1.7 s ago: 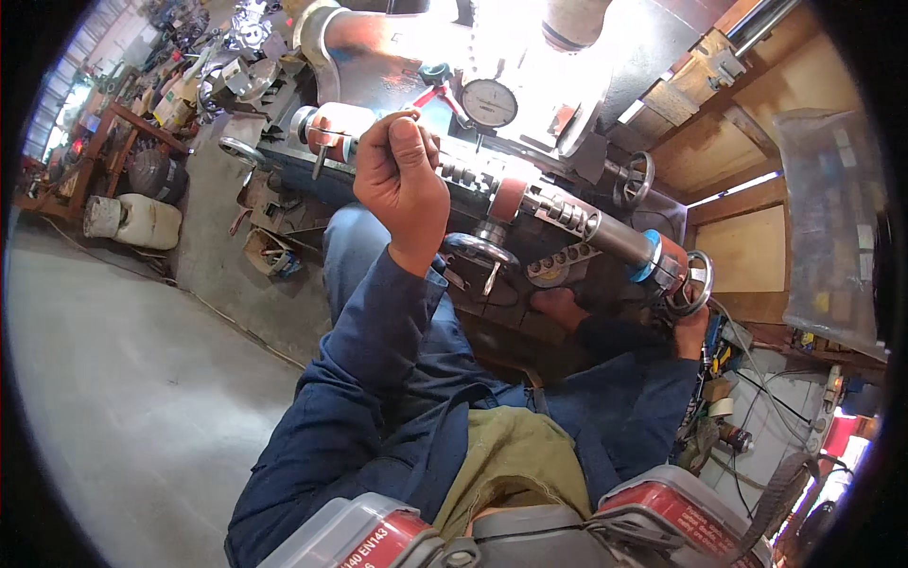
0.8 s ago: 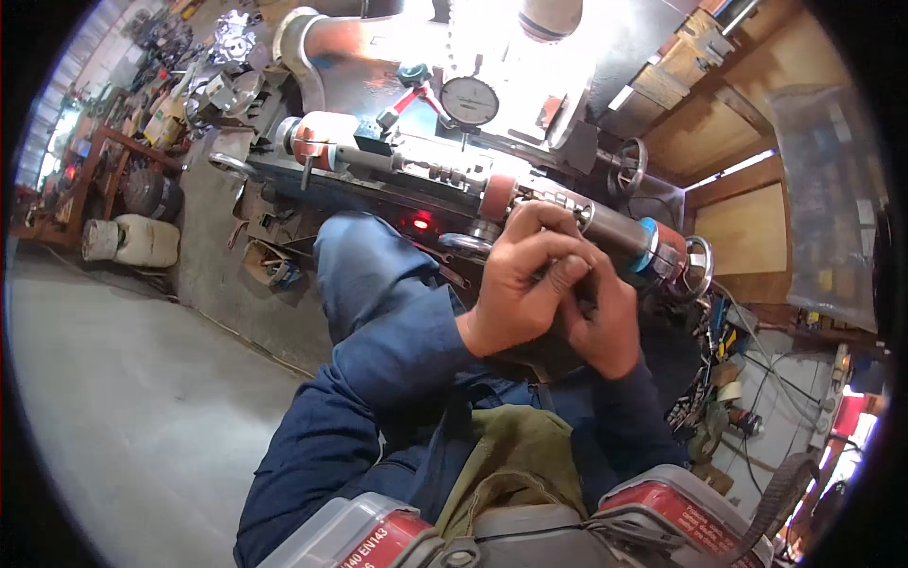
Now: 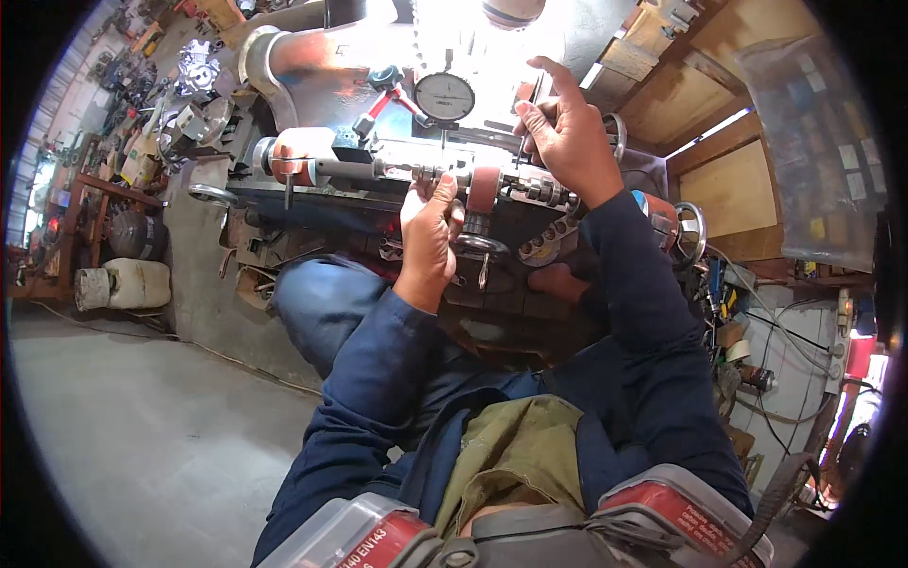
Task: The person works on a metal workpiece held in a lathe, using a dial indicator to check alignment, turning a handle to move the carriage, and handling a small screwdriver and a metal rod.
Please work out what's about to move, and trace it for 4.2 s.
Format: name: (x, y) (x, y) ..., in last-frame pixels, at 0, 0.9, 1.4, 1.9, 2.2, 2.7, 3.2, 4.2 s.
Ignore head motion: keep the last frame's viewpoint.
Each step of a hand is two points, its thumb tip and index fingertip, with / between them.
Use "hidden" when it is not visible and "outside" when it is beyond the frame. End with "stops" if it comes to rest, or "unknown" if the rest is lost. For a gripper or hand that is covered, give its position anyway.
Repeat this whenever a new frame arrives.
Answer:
thin metal rod tool: (531, 114) (529, 130) (553, 100) (555, 131) (535, 133) (525, 149) (526, 137) (526, 138)
left hand: (451, 176)/(447, 177) (454, 183)/(452, 173) (457, 182)/(454, 178) (407, 175)/(442, 188) (431, 181)/(439, 185) (453, 194)/(448, 183) (458, 189)/(452, 181) (455, 186)/(449, 182)
right hand: (526, 107)/(533, 66) (541, 71)/(530, 91) (604, 53)/(582, 49) (588, 84)/(574, 71) (558, 84)/(547, 76) (547, 114)/(529, 100) (546, 82)/(516, 96) (527, 73)/(529, 95)

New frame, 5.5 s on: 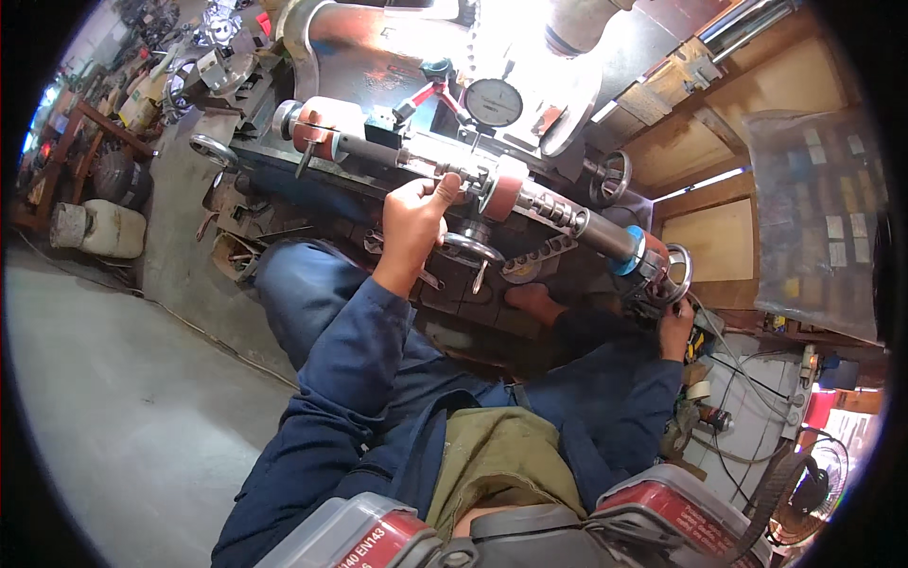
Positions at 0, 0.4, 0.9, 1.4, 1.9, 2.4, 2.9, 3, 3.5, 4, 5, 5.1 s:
thin metal rod tool: hidden hidden hidden (671, 194) (537, 173) (535, 175) (536, 173) (536, 173) (531, 173) (642, 193) hidden hidden
left hand: (456, 174)/(451, 201) (450, 176)/(449, 181) (462, 185)/(453, 178) (468, 180)/(456, 181) (476, 184)/(467, 174) (476, 184)/(472, 165) (476, 185)/(471, 175) (477, 186)/(472, 175) (473, 179)/(463, 177) (472, 179)/(460, 183) (440, 173)/(444, 182) (442, 175)/(443, 182)
right hand: (665, 299)/(671, 286) (693, 289)/(689, 283) (693, 250)/(681, 250) (680, 188)/(681, 179) (541, 169)/(538, 166) (539, 173)/(536, 170) (544, 172)/(540, 166) (545, 171)/(543, 166) (541, 170)/(543, 170) (655, 189)/(661, 186) (687, 295)/(684, 289) (693, 287)/(688, 284)

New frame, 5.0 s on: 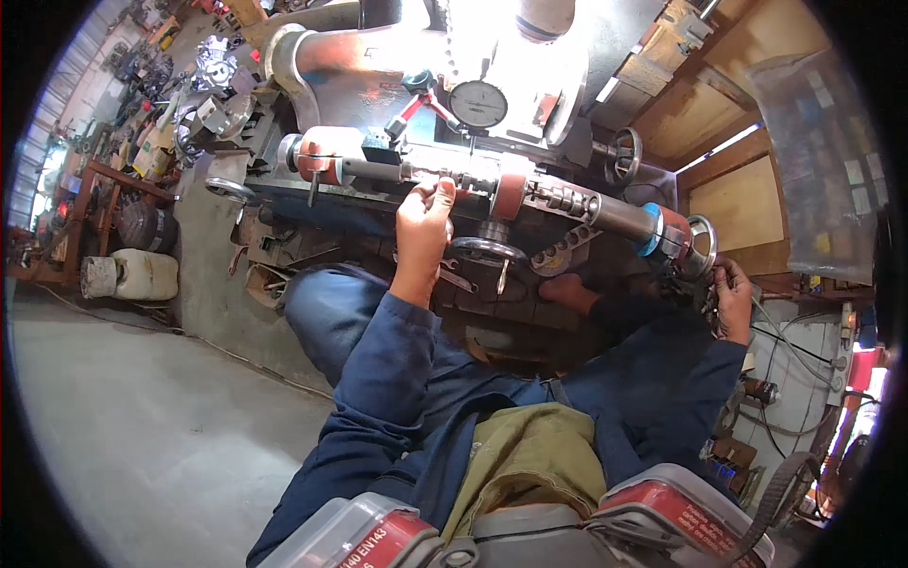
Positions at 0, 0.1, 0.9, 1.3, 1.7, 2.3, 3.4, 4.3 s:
left hand: (448, 180)/(454, 188) (450, 182)/(454, 188) (472, 189)/(460, 189) (476, 187)/(464, 186) (477, 188)/(465, 185) (476, 185)/(469, 185) (477, 183)/(476, 185) (461, 188)/(466, 196)
right hand: (717, 267)/(714, 262) (723, 258)/(718, 255) (729, 187)/(735, 180) (555, 161)/(557, 157) (552, 166)/(550, 160) (550, 169)/(547, 161) (555, 154)/(561, 153) (695, 271)/(697, 262)

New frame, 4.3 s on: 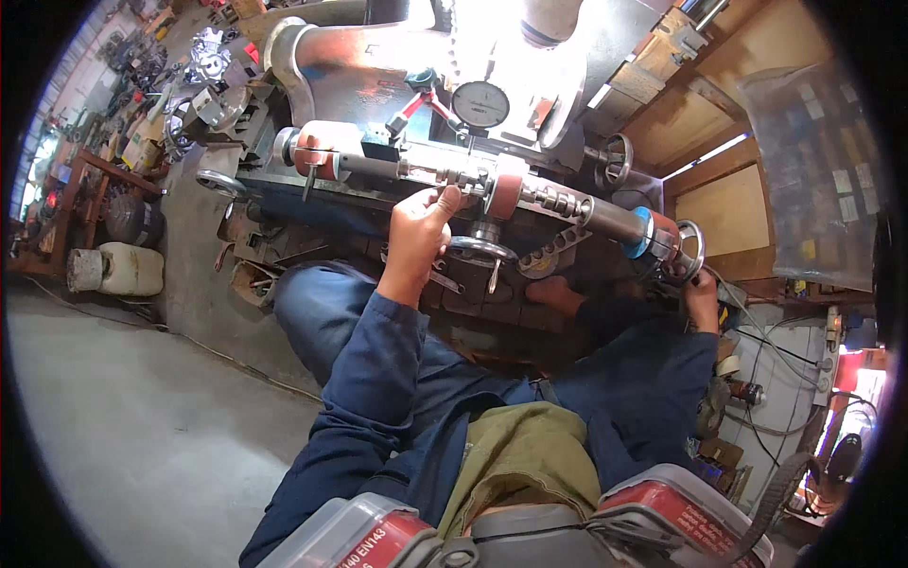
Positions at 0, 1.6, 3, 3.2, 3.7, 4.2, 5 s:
thin metal rod tool: hidden hidden hidden (569, 157) (536, 170) stops
right hand: (680, 274)/(682, 264) (684, 278)/(683, 273) (700, 165)/(702, 158) (581, 154)/(579, 149) (543, 169)/(541, 163) stops

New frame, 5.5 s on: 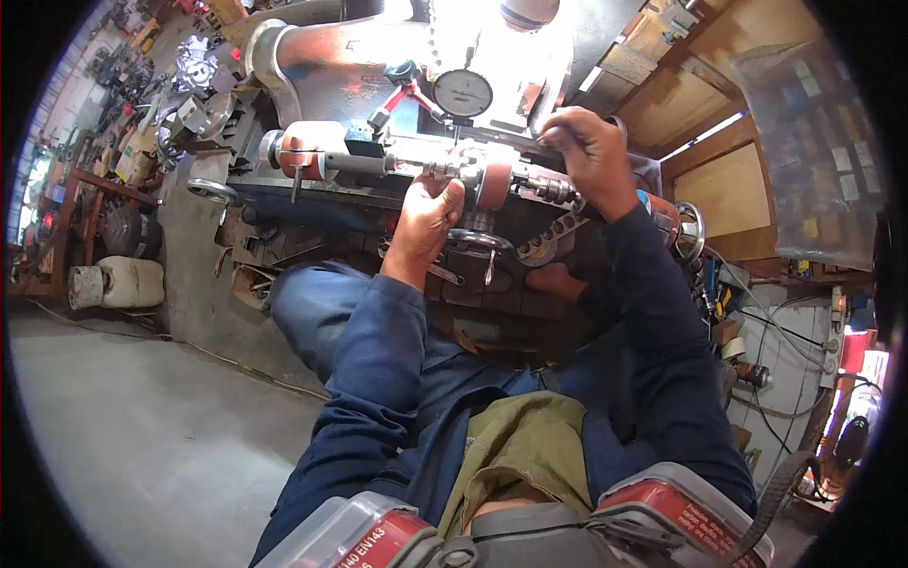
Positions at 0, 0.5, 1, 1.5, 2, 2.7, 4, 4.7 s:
thin metal rod tool: (545, 136) hidden hidden hidden hidden hidden (535, 149) (526, 156)
left hand: (461, 176)/(460, 174) (456, 172)/(452, 186) (431, 170)/(445, 185) (431, 174)/(440, 180) (446, 176)/(440, 176) (456, 182)/(448, 175) (463, 189)/(464, 177) (465, 183)/(461, 179)
right hand: (555, 137)/(550, 132) (714, 224)/(716, 218) (685, 264)/(687, 253) (711, 224)/(706, 220) (692, 211)/(682, 206) (681, 241)/(674, 239) (542, 144)/(539, 140) (534, 154)/(528, 150)

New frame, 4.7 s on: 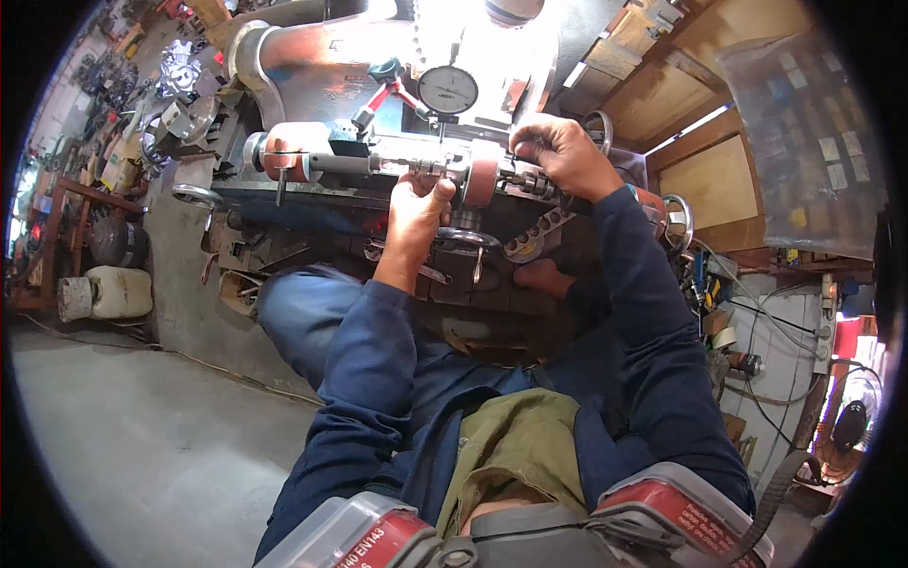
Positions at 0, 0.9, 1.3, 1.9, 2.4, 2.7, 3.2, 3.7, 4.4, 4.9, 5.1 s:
thin metal rod tool: (514, 152) (510, 151) (510, 151) (515, 156) (515, 156) (514, 153) (512, 154) (548, 126) hidden hidden hidden
left hand: (453, 181)/(449, 176) (455, 180)/(445, 171) (455, 180)/(447, 172) (455, 177)/(452, 171) (455, 178)/(454, 173) (455, 180)/(451, 174) (457, 177)/(450, 170) (452, 180)/(451, 174) (432, 167)/(434, 189) (433, 169)/(427, 168) (435, 172)/(427, 168)
right hand: (522, 150)/(516, 146) (523, 151)/(522, 148) (515, 149)/(526, 151) (521, 152)/(516, 144) (521, 152)/(517, 148) (528, 152)/(516, 146) (522, 149)/(517, 149) (551, 123)/(556, 118) (706, 219)/(696, 219) (668, 218)/(665, 213) (671, 240)/(669, 236)

